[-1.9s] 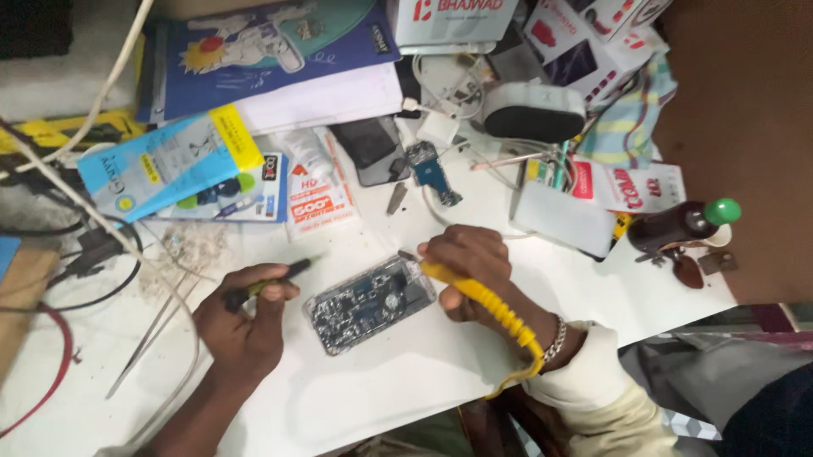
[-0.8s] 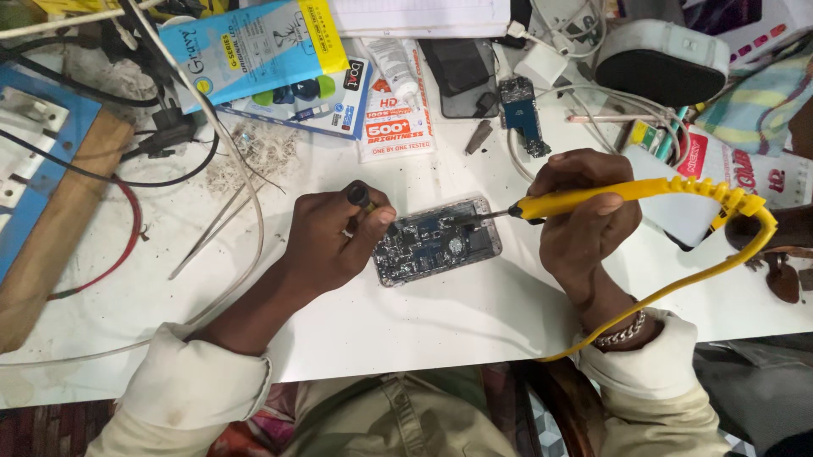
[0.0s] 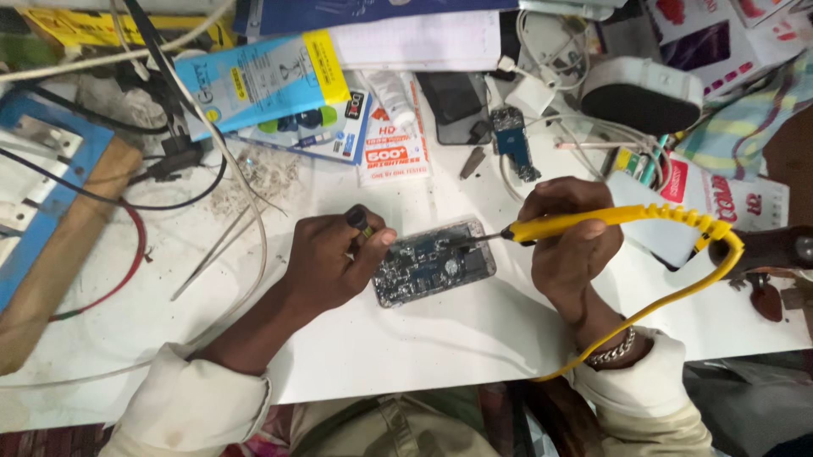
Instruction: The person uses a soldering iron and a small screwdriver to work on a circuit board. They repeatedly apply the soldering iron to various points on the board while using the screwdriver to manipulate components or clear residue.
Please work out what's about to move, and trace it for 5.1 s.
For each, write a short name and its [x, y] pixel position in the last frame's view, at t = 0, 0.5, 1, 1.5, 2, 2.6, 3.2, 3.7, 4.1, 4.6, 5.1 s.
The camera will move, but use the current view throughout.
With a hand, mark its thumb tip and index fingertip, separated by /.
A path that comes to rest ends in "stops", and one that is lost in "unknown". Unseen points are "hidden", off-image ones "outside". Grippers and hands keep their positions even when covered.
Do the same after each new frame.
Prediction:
small black and green screwdriver: [367, 231] [373, 230] [375, 223] [371, 199] [360, 207] [355, 223] [371, 220] [368, 218] [378, 232] [371, 233] [367, 224]
left hand: [389, 233]/[383, 237] [390, 234]/[386, 225] [389, 237]/[398, 214] [370, 225]/[396, 201] [350, 217]/[372, 179] [379, 224]/[378, 211] [360, 215]/[369, 194] [379, 224]/[361, 232] [392, 238]/[365, 248] [387, 237]/[363, 240] [381, 228]/[367, 221]
right hand: [600, 230]/[550, 191] [596, 233]/[553, 191] [592, 241]/[552, 198] [594, 240]/[555, 198] [591, 245]/[552, 199] [592, 249]/[551, 200] [591, 247]/[549, 201] [595, 249]/[553, 199] stops

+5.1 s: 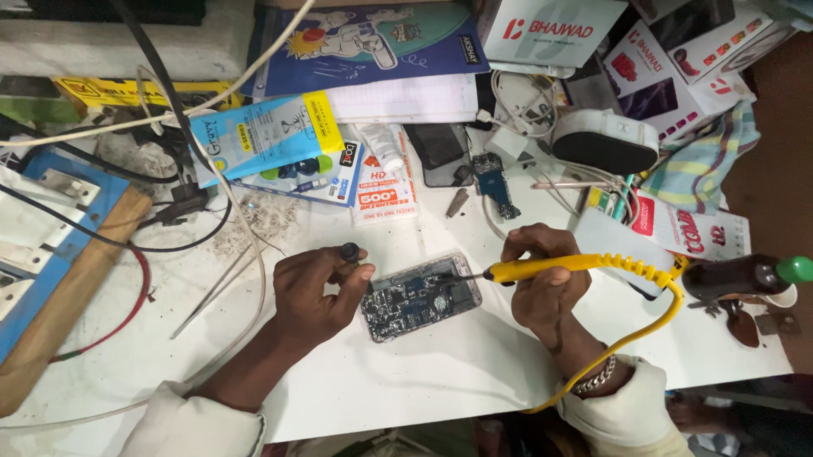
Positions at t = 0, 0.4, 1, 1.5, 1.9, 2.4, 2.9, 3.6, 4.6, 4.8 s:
small black and green screwdriver: [356, 261] [351, 260] [348, 258] [360, 278] [363, 278] [365, 277] [367, 272] [365, 261] [364, 270] [368, 272]
left hand: [369, 265]/[355, 258] [353, 258]/[344, 226] [351, 258]/[330, 231] [371, 276]/[341, 255] [378, 285]/[347, 262] [381, 284]/[349, 257] [380, 279]/[353, 256] [374, 267]/[348, 246] [368, 275]/[338, 253] [372, 277]/[346, 253]

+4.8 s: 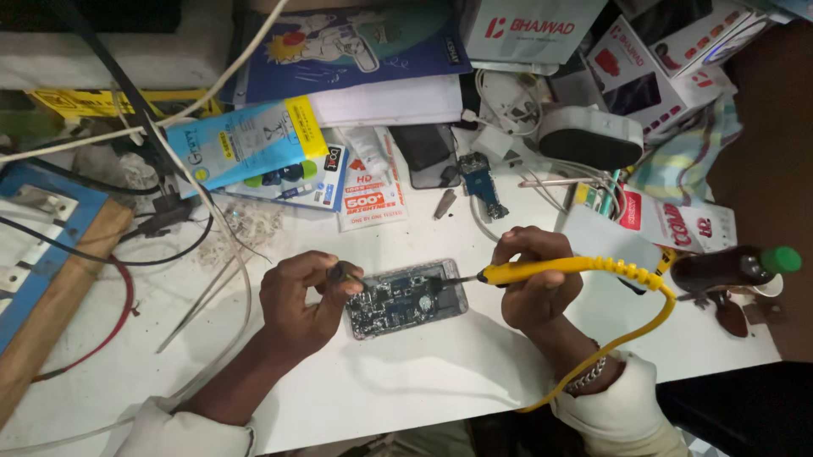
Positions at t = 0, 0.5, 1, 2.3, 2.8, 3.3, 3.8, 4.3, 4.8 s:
yellow soldering iron: [521, 270] [517, 268] [522, 263] [509, 267] [508, 268] [508, 269] [508, 267] [505, 261] [548, 218]
small black and green screwdriver: [351, 278] [342, 287] [337, 278] [336, 254] [356, 270] [353, 268] [357, 268] stops
left hand: [355, 282]/[328, 259] [341, 282]/[314, 268] [327, 266]/[328, 259] [360, 280]/[323, 233] [372, 299]/[348, 252] [371, 295]/[347, 250] [374, 296]/[350, 251] [375, 299]/[353, 256] [374, 294]/[352, 248]
right hand: [556, 279]/[516, 238] [557, 275]/[517, 234] [575, 270]/[533, 231] [551, 271]/[509, 234] [549, 275]/[511, 234] [546, 278]/[510, 236] [545, 277]/[508, 234] [525, 250]/[494, 225] [610, 186]/[552, 205]

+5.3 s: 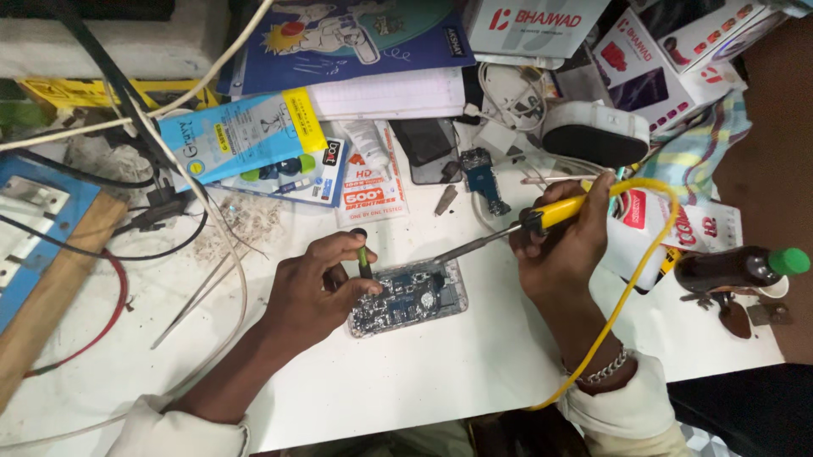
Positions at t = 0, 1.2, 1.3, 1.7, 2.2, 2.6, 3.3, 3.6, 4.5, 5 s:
yellow soldering iron: [555, 213] [518, 250] [516, 252] [509, 258] [503, 264] [505, 264] [503, 268] stops
small black and green screwdriver: [362, 256] [351, 261] [355, 266] [365, 275] [366, 278] [362, 271] [362, 269] [357, 266] stops
left hand: [379, 287]/[354, 238] [368, 277]/[340, 246] [370, 279]/[337, 238] [379, 290]/[359, 228] [384, 293]/[375, 239] [382, 288]/[371, 236] [377, 283]/[368, 230] [371, 276]/[344, 207] [377, 281]/[352, 217] [375, 279]/[351, 217]
right hand: [615, 179]/[557, 201] [539, 222]/[509, 240] [539, 223]/[511, 243] [528, 235]/[502, 252] [520, 241]/[496, 259] [523, 240]/[496, 257] [521, 243]/[497, 260] stops

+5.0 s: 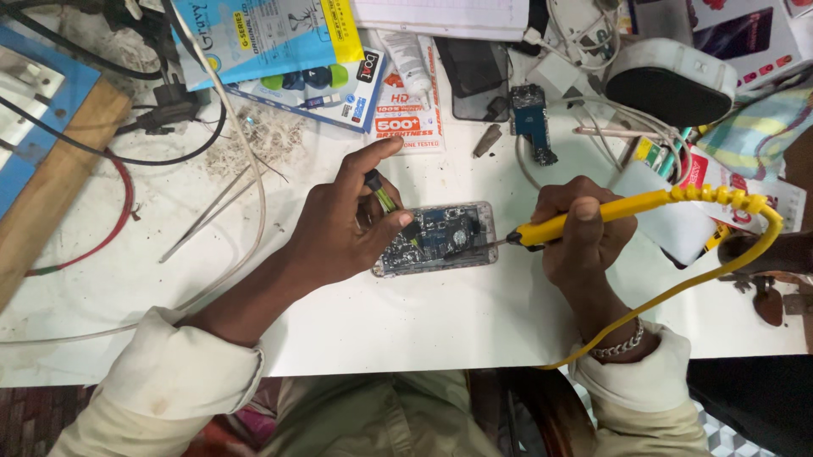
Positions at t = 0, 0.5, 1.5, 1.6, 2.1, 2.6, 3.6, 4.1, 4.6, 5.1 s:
yellow soldering iron: [556, 226] [555, 226] [551, 228] [549, 228] [549, 229] [545, 230] [543, 232] [542, 232] [608, 194] [600, 197]
small black and green screwdriver: [386, 202] [387, 201] [390, 202] [390, 202] [392, 201] [392, 200] [394, 200] [393, 200] [356, 183] hidden
left hand: [408, 217]/[391, 141] [408, 218]/[393, 144] [412, 221]/[398, 145] [411, 222]/[398, 145] [412, 221]/[400, 146] [414, 220]/[400, 147] [417, 223]/[401, 146] [415, 223]/[398, 146] [393, 202]/[397, 174] [401, 260]/[402, 204]
right hand: [592, 202]/[549, 216] [588, 202]/[545, 216] [585, 204]/[543, 218] [587, 207]/[540, 217] [590, 215]/[540, 216] [580, 219]/[536, 214] [580, 228]/[533, 219] [578, 229]/[531, 219] [693, 169]/[611, 203] [683, 172]/[609, 201]

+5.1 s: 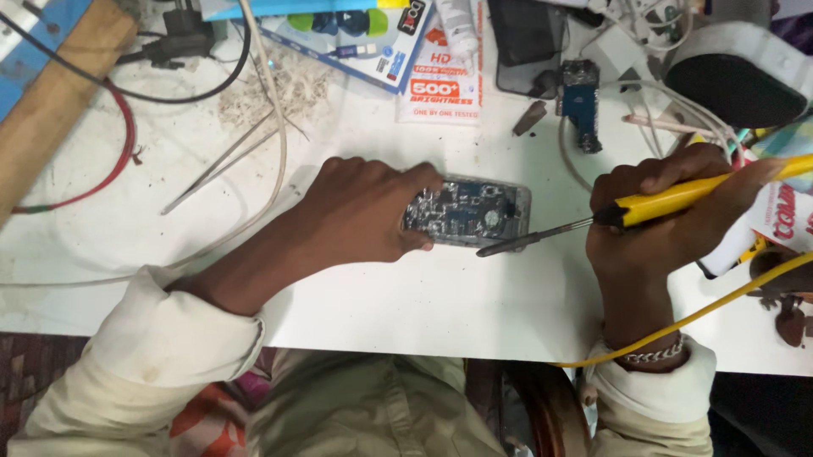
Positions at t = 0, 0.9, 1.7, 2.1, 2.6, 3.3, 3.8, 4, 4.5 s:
yellow soldering iron: [654, 204] [661, 205] [677, 203] [715, 195] [668, 191] [672, 196] [673, 207] [663, 209] [652, 211]
small black and green screwdriver: hidden hidden [519, 177] [492, 227] [416, 174] [390, 161] [368, 149] [353, 129] [388, 135]
blue circuit board: [462, 211] [467, 144] outside [635, 309] [490, 201] [455, 204] [459, 214] stops
left hand: [424, 247]/[431, 186] [435, 190]/[417, 119] [616, 171]/[602, 38] [537, 368]/[556, 208] [452, 248]/[444, 161] [424, 234]/[427, 170] [364, 161]/[392, 88] [354, 119]/[376, 42] [396, 123]/[386, 48]
right hand: [763, 189]/[662, 210] [776, 189]/[668, 206] [801, 180]/[677, 203] [806, 174]/[679, 201] [785, 178]/[679, 186] [779, 194]/[677, 192] [775, 210]/[716, 188] [757, 214]/[700, 186] [765, 221]/[665, 193]

